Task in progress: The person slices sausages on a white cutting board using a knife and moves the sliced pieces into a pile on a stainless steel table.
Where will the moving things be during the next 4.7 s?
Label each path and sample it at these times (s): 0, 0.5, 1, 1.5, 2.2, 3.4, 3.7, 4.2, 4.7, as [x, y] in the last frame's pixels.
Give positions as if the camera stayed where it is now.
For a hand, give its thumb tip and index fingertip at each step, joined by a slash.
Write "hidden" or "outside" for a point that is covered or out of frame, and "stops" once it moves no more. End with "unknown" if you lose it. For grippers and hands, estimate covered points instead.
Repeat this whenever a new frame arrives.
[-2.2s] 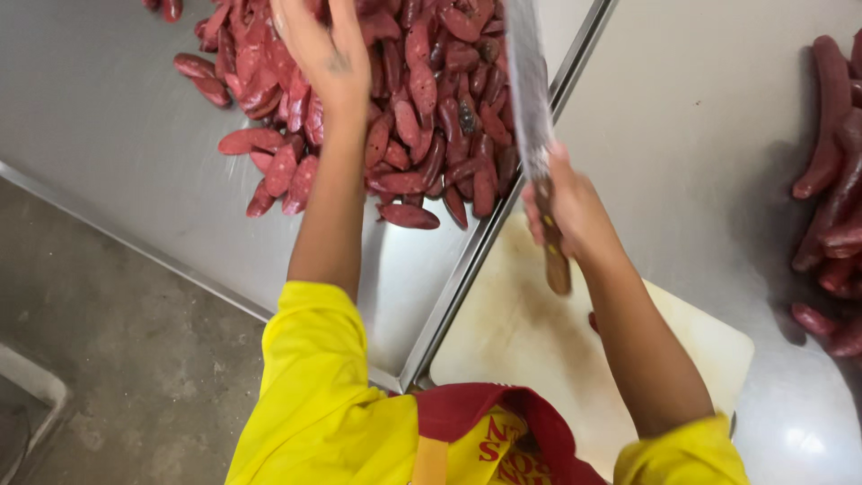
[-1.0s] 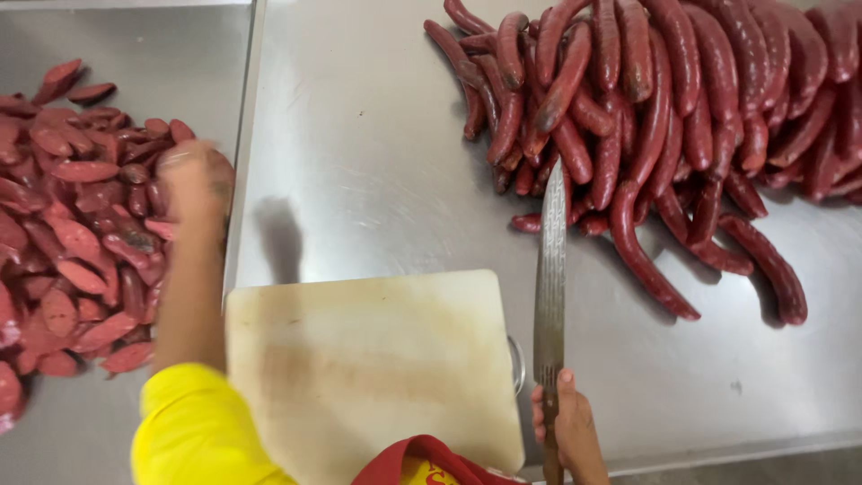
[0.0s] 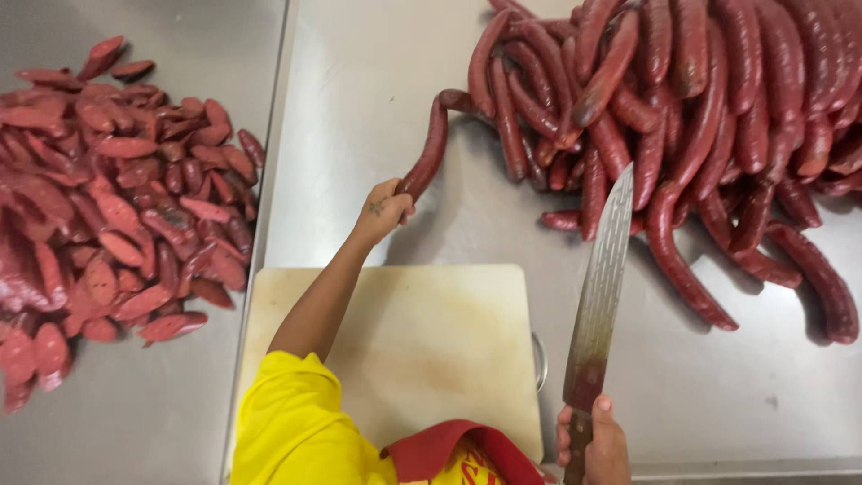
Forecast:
large knife with wooden handle: [597, 317] [605, 315] [539, 342] [496, 371] [552, 426] [437, 340] [529, 423] [464, 370] [407, 328]
long red sausage: [428, 151] [450, 363] [437, 382] [422, 363] [431, 352] [411, 351] stops
left hand: [408, 207]/[411, 203] [372, 381]/[402, 363] [369, 318]/[371, 303] [409, 326]/[396, 334] [497, 393]/[498, 390] [466, 389]/[467, 384] [456, 382]/[457, 380] [439, 385]/[443, 379] [436, 383]/[440, 373]
right hand: [608, 396]/[565, 418] [617, 415]/[569, 428] [586, 418]/[572, 451] [565, 430]/[568, 448] outside [503, 395]/[519, 409] outside [537, 437]/[534, 422] [469, 387]/[486, 404]

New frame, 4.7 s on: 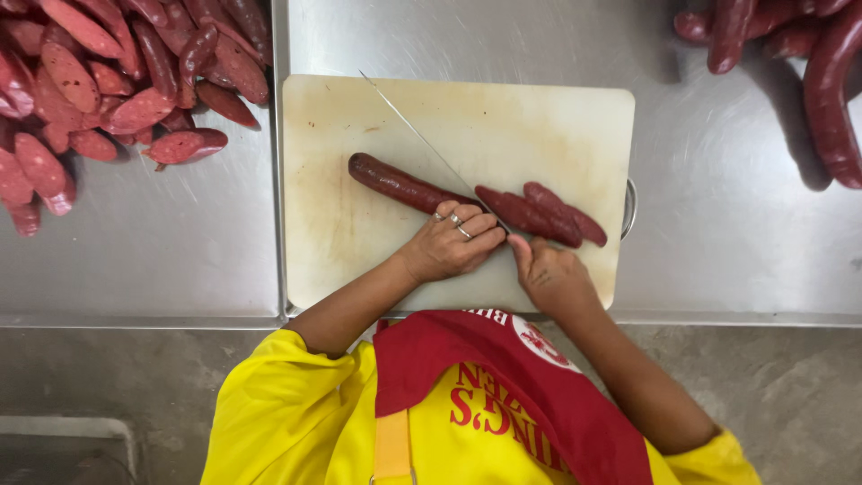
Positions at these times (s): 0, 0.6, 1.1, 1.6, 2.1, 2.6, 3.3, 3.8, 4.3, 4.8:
large knife with wooden handle: [451, 172] [477, 205] [553, 289] [484, 219] [413, 169] [484, 249] [469, 242] [449, 219] [386, 155] [545, 285]
long red sausage: [471, 210] [482, 216] [494, 213] [500, 215] [496, 213] [500, 213] [506, 213] [506, 216] [508, 208] [524, 194]
left hand: [490, 241]/[498, 232] [482, 239]/[479, 231] [470, 235]/[461, 229] [452, 231]/[443, 218] [437, 231]/[435, 217] [423, 221]/[421, 212] [414, 216]/[412, 204] [401, 210]/[399, 197] [400, 205]/[399, 192] [394, 156]/[392, 141]
right hand: [521, 246]/[537, 263] [551, 286]/[541, 259] [634, 364]/[661, 387] [559, 294]/[566, 295] [482, 241]/[500, 259] [552, 336]/[554, 318] [534, 329]/[532, 307] [508, 298]/[504, 274] [440, 217]/[460, 260] [604, 342]/[608, 389]

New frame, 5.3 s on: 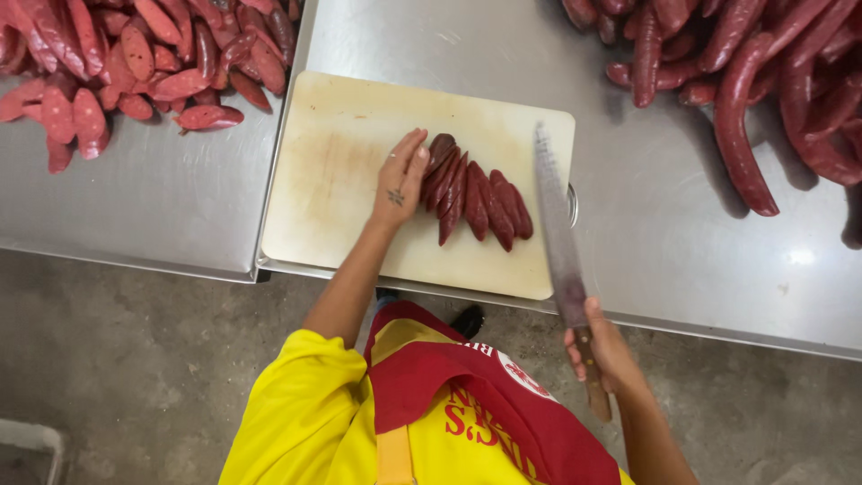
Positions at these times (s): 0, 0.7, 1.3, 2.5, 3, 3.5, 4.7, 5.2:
large knife with wooden handle: [563, 256] [366, 182] [216, 15] hidden [618, 206] [498, 224] [435, 230] [496, 272]
long red sausage: [471, 193] [311, 106] outside hidden hidden hidden hidden hidden
red sausage: hidden outside outside outside [442, 9] [400, 224] [364, 217] [367, 215]
left hand: [420, 150]/[423, 135] [325, 98]/[249, 59] outside outside [457, 44]/[422, 33] [410, 241]/[408, 215] [444, 248]/[438, 240] [436, 246]/[425, 239]
right hand: [591, 300]/[570, 343] [379, 171]/[388, 223] [266, 66]/[290, 130] unknown

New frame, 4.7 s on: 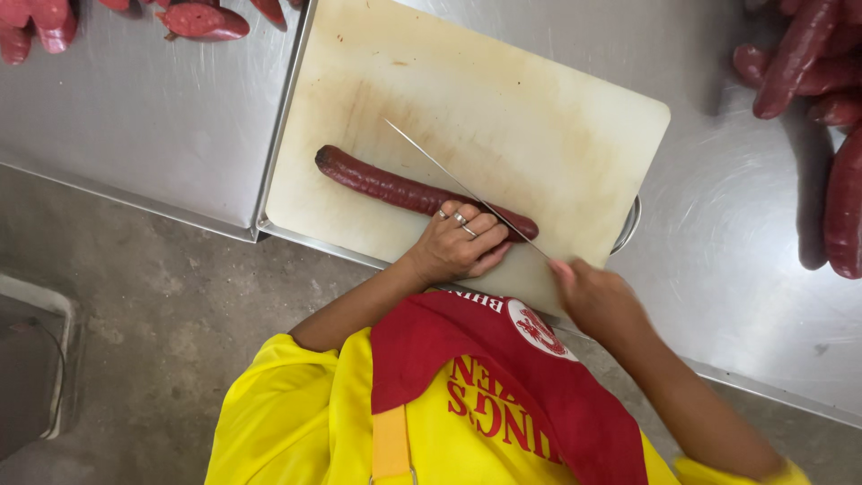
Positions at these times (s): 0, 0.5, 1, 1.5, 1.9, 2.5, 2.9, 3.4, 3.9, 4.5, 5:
large knife with wooden handle: [489, 207] [556, 276] [447, 180] [559, 284] [456, 194] [424, 185] [534, 281] [420, 180] [471, 225] [463, 227] [463, 214]
red sausage: [426, 201] [433, 201] [427, 209] [423, 204] [430, 210] [425, 200] [438, 206] [420, 228] [409, 238] stops
left hand: [506, 242]/[503, 233] [498, 240]/[488, 230] [484, 239]/[479, 230] [478, 236]/[467, 231] [455, 239]/[456, 230] [449, 233]/[447, 224] [442, 231]/[440, 221] [436, 237]/[432, 224] [428, 238]/[420, 230] stops
right hand: [557, 273]/[571, 279] [624, 340]/[638, 359] [521, 250]/[533, 253] [634, 354]/[657, 374] [525, 262]/[542, 271] [490, 244]/[507, 255] [606, 350]/[629, 366] [469, 241]/[485, 250] [526, 276]/[539, 323] [510, 281]/[517, 325] [514, 275]/[518, 317]

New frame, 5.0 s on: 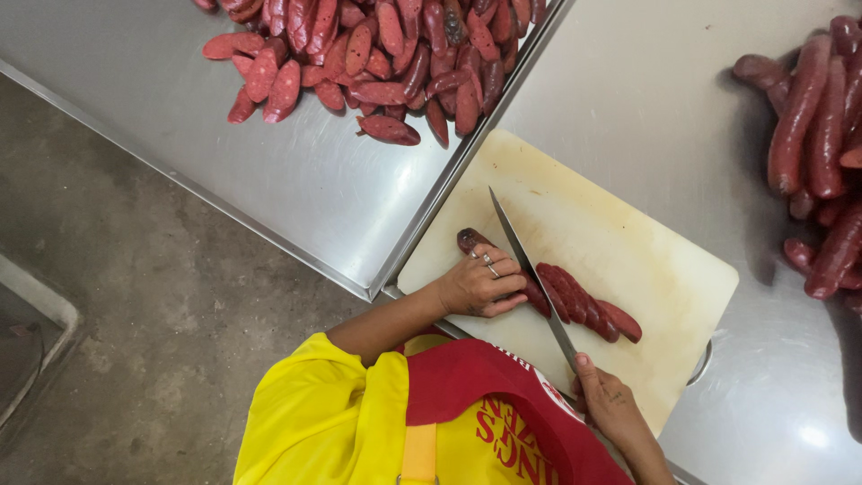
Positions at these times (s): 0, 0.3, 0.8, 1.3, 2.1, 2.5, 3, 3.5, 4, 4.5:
large knife with wooden handle: [543, 290] [566, 295] [586, 380] [519, 274] [521, 290] [482, 243] [516, 317] [482, 240] [627, 378] [588, 355]
left hand: [522, 296]/[519, 286] [518, 295]/[516, 284] [516, 294]/[518, 285] [503, 290]/[508, 281] [486, 271]/[492, 260] [482, 270]/[488, 258] [479, 265]/[482, 253] [480, 268]/[480, 256] [538, 244]/[532, 233] [591, 328]/[547, 267]
right hand: [584, 354]/[577, 399] [617, 367]/[607, 403] [651, 459]/[661, 469] [567, 340]/[570, 367] [565, 370]/[570, 383] [520, 315]/[528, 332] [562, 386]/[566, 414] [525, 303]/[528, 345] [650, 419]/[615, 459] [609, 372]/[591, 416]

